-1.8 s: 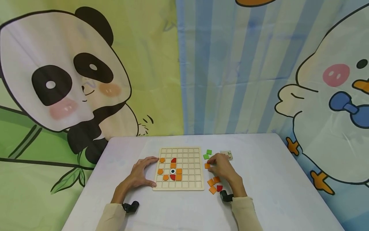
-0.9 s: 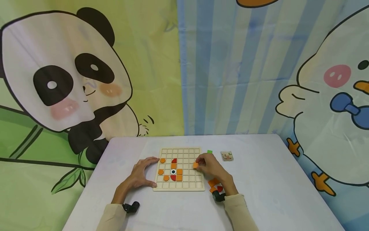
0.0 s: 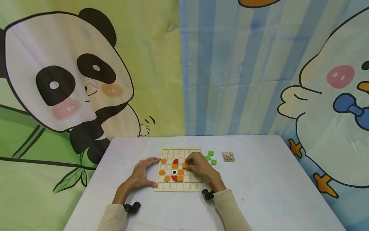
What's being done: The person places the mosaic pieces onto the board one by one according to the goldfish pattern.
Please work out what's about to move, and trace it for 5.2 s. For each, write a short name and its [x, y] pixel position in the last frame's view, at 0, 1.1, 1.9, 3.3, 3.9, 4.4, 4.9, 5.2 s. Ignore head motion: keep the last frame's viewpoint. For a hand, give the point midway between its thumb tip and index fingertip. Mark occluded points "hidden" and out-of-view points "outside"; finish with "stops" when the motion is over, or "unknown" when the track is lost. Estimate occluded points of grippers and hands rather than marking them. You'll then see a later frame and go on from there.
orange square tile: [218, 182] [218, 182] [218, 182] [217, 175] [199, 176] [190, 178] [188, 178] [186, 179]
right hand: [184, 166] [180, 166] [196, 166] [216, 176] [198, 177] [189, 179] [187, 179] [186, 180]

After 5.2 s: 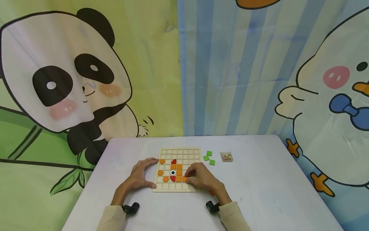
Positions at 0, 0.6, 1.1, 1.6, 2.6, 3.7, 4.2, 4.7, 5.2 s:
orange square tile: hidden hidden [211, 185] [209, 180] [206, 176] [189, 173] [187, 173] stops
right hand: [184, 180] [197, 179] [209, 184] [209, 181] [206, 178] [189, 174] [186, 173] [184, 174] [191, 171]

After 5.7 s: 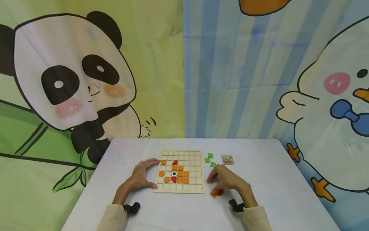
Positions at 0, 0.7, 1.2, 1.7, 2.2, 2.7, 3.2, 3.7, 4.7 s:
orange square tile: [213, 194] [210, 189] [209, 185] [202, 175] [193, 170] [189, 168] stops
right hand: [208, 188] [209, 191] [209, 186] [201, 177] [192, 171] [187, 168] [187, 167] [186, 167] [218, 193]

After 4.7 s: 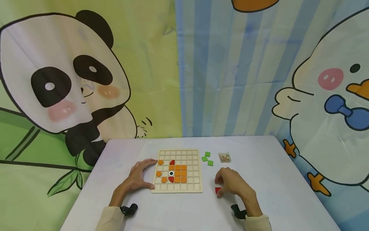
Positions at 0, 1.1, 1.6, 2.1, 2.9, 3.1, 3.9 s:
red quarter-circle tile: [218, 190] [208, 184] [200, 180] [193, 178] [190, 179] stops
right hand: [215, 191] [206, 186] [198, 182] [191, 181] [190, 180] [189, 180] [192, 175]

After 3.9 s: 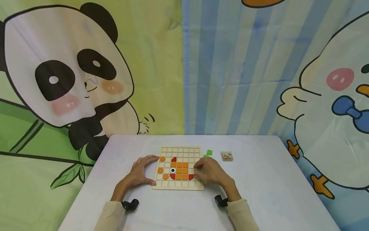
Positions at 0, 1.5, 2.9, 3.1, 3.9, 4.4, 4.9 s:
green square tile: hidden [212, 162] [205, 161] [202, 160] [199, 159] stops
right hand: [194, 173] [212, 164] [204, 163] [201, 162] [198, 160] [196, 161] [202, 158]

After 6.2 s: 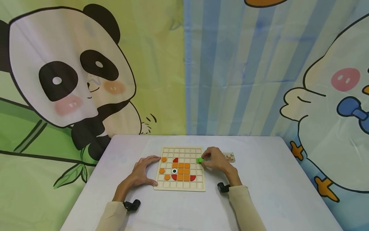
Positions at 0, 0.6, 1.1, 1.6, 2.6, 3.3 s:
green square tile: [201, 160] [193, 160] stops
green square tile: hidden hidden hidden [212, 153] [209, 155] [195, 155]
right hand: [201, 161] [192, 161] [193, 157] [209, 153] [209, 156] [195, 156]

